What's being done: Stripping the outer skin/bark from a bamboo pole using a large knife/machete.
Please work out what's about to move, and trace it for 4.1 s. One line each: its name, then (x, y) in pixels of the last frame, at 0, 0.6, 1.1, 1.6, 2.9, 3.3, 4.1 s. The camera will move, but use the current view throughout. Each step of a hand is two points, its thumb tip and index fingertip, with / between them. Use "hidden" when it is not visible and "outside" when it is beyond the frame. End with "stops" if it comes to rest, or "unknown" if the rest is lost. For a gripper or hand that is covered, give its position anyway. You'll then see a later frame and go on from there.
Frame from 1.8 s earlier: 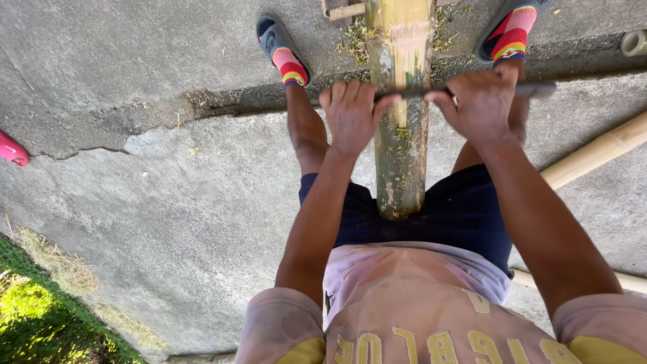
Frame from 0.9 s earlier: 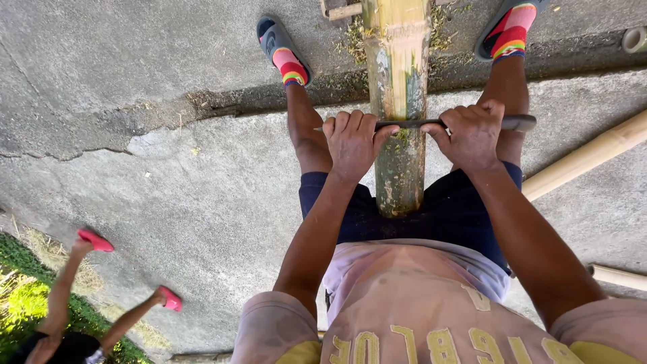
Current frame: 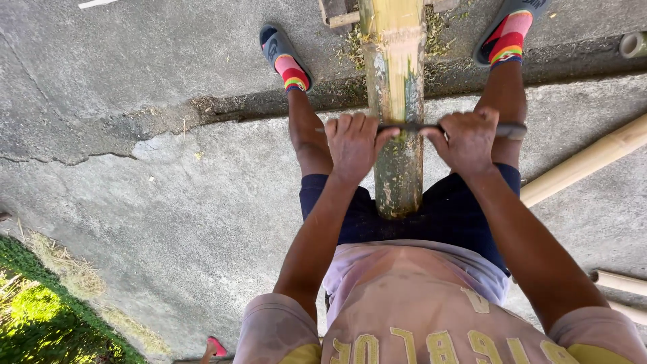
machete with a dark handle: (421, 128) (428, 45) (421, 132) (426, 49) (432, 84) (431, 116) (434, 85)
left hand: (398, 133)/(373, 130) (395, 52)/(364, 42) (401, 135)/(377, 131) (378, 59)/(353, 56) (391, 92)/(368, 82) (395, 118)/(372, 111) (393, 93)/(371, 88)
right hand: (421, 133)/(446, 138) (432, 56)/(454, 60) (422, 135)/(445, 139) (414, 59)/(448, 66) (435, 91)/(467, 95) (433, 117)/(463, 125) (438, 91)/(469, 98)

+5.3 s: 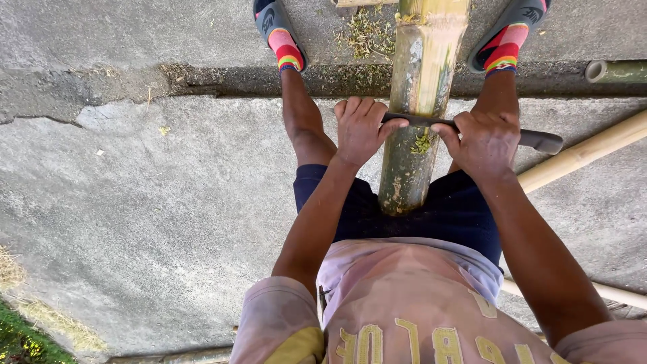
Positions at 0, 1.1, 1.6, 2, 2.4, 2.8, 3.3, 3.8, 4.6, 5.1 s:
machete with a dark handle: (445, 124) outside outside (428, 37) (439, 15) outside outside (453, 1) (439, 23) (440, 25)
left hand: (407, 125)/(381, 116) (466, 137)/(450, 131) (463, 134)/(449, 127) (460, 132)/(446, 126) (462, 132)/(448, 126) (468, 132)/(452, 126) (466, 134)/(451, 127) (471, 130)/(456, 124) stops
right hand: (432, 127)/(462, 137) (487, 0)/(504, 7) (471, 6)/(492, 13) (460, 41)/(467, 34) (456, 34)/(475, 34) outside outside/(505, 10) (452, 33)/(476, 37) (451, 35)/(474, 33) (473, 2)/(493, 3)

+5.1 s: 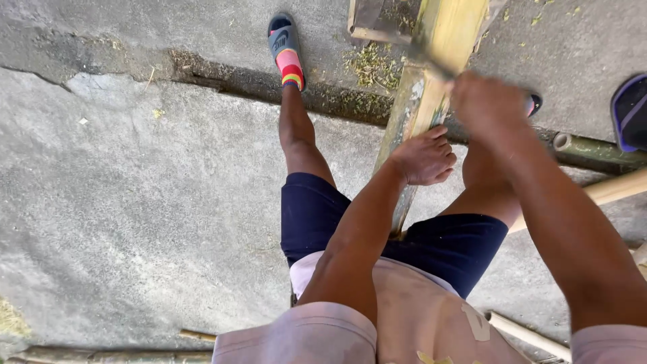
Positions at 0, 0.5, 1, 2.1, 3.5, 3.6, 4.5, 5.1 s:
machete with a dark handle: (443, 73) (490, 26) (455, 51) (442, 115) (447, 83) (434, 98) (444, 104) (448, 71)
right hand: (473, 61)/(487, 67) (481, 54)/(496, 68) (455, 77)/(469, 94) (436, 124)/(463, 119) (453, 121)/(451, 105) (435, 103)/(463, 111) (437, 130)/(454, 122) (439, 90)/(466, 105)

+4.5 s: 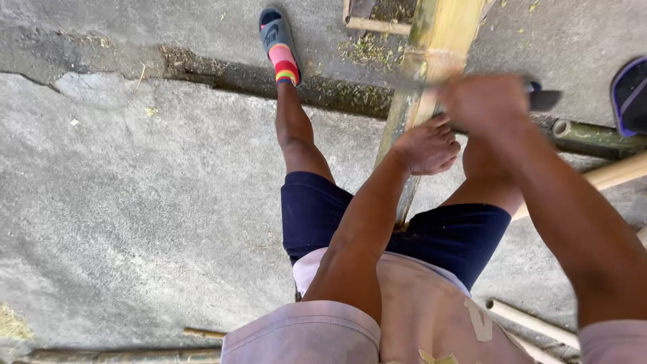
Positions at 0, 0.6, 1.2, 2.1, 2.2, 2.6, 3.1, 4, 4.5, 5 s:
machete with a dark handle: (445, 91) (448, 56) (457, 61) (423, 102) (419, 98) (428, 104) (430, 79) (426, 108) (440, 69) (441, 77)
left hand: (453, 155)/(444, 144) (455, 161)/(436, 152) (453, 162)/(436, 155) (449, 160)/(432, 152) (449, 157)/(439, 147) (451, 159)/(431, 155) (450, 162)/(434, 152) (453, 162)/(435, 152) (450, 164)/(432, 156) (446, 165)/(428, 157)
right hand: (438, 118)/(456, 110) (439, 77)/(467, 91) (445, 88)/(475, 101) (419, 114)/(446, 112) (421, 106)/(447, 112) (424, 120)/(451, 120) (434, 79)/(458, 88) (428, 107)/(450, 106) (443, 76)/(466, 84) (438, 103)/(463, 104)

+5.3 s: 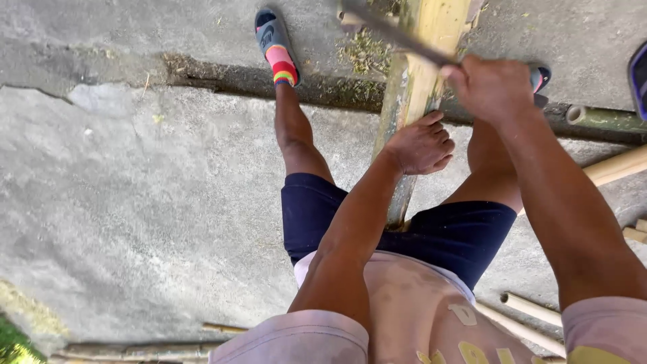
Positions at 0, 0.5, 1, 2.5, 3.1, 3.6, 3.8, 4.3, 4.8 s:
machete with a dark handle: (441, 61) (429, 74) (421, 93) (434, 71) (431, 70) (418, 100) (425, 70) (433, 70) (418, 96)
right hand: (436, 88)/(463, 92) (430, 100)/(457, 101) (424, 98)/(449, 96) (433, 100)/(456, 96) (428, 96)/(457, 94) (429, 98)/(452, 98) (427, 82)/(453, 89) (427, 95)/(449, 90) (417, 105)/(449, 103)

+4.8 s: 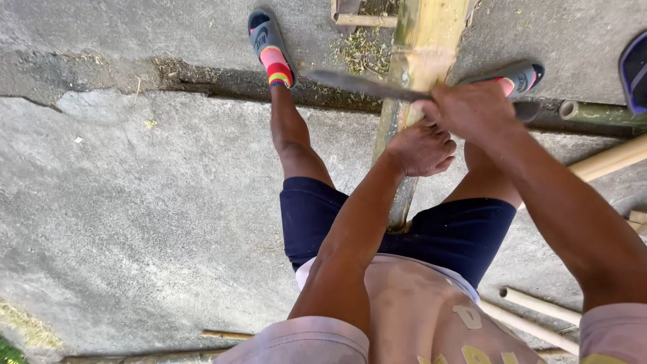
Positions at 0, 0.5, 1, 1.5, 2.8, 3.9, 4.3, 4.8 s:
machete with a dark handle: (421, 97) (425, 72) (422, 93) (429, 66) (424, 98) (453, 66) (485, 38) (458, 102)
left hand: (455, 159)/(435, 149) (454, 161)/(435, 151) (455, 161)/(439, 151) (451, 161)/(430, 153) (448, 163)/(431, 156) (455, 169)/(440, 160) (462, 167)/(447, 162) (391, 112)/(401, 89)
right hand: (420, 106)/(451, 105) (429, 87)/(452, 92) (422, 112)/(451, 111) (437, 74)/(460, 84) (427, 108)/(448, 100) (448, 84)/(475, 86) (492, 64)/(504, 68) (455, 119)/(485, 104)

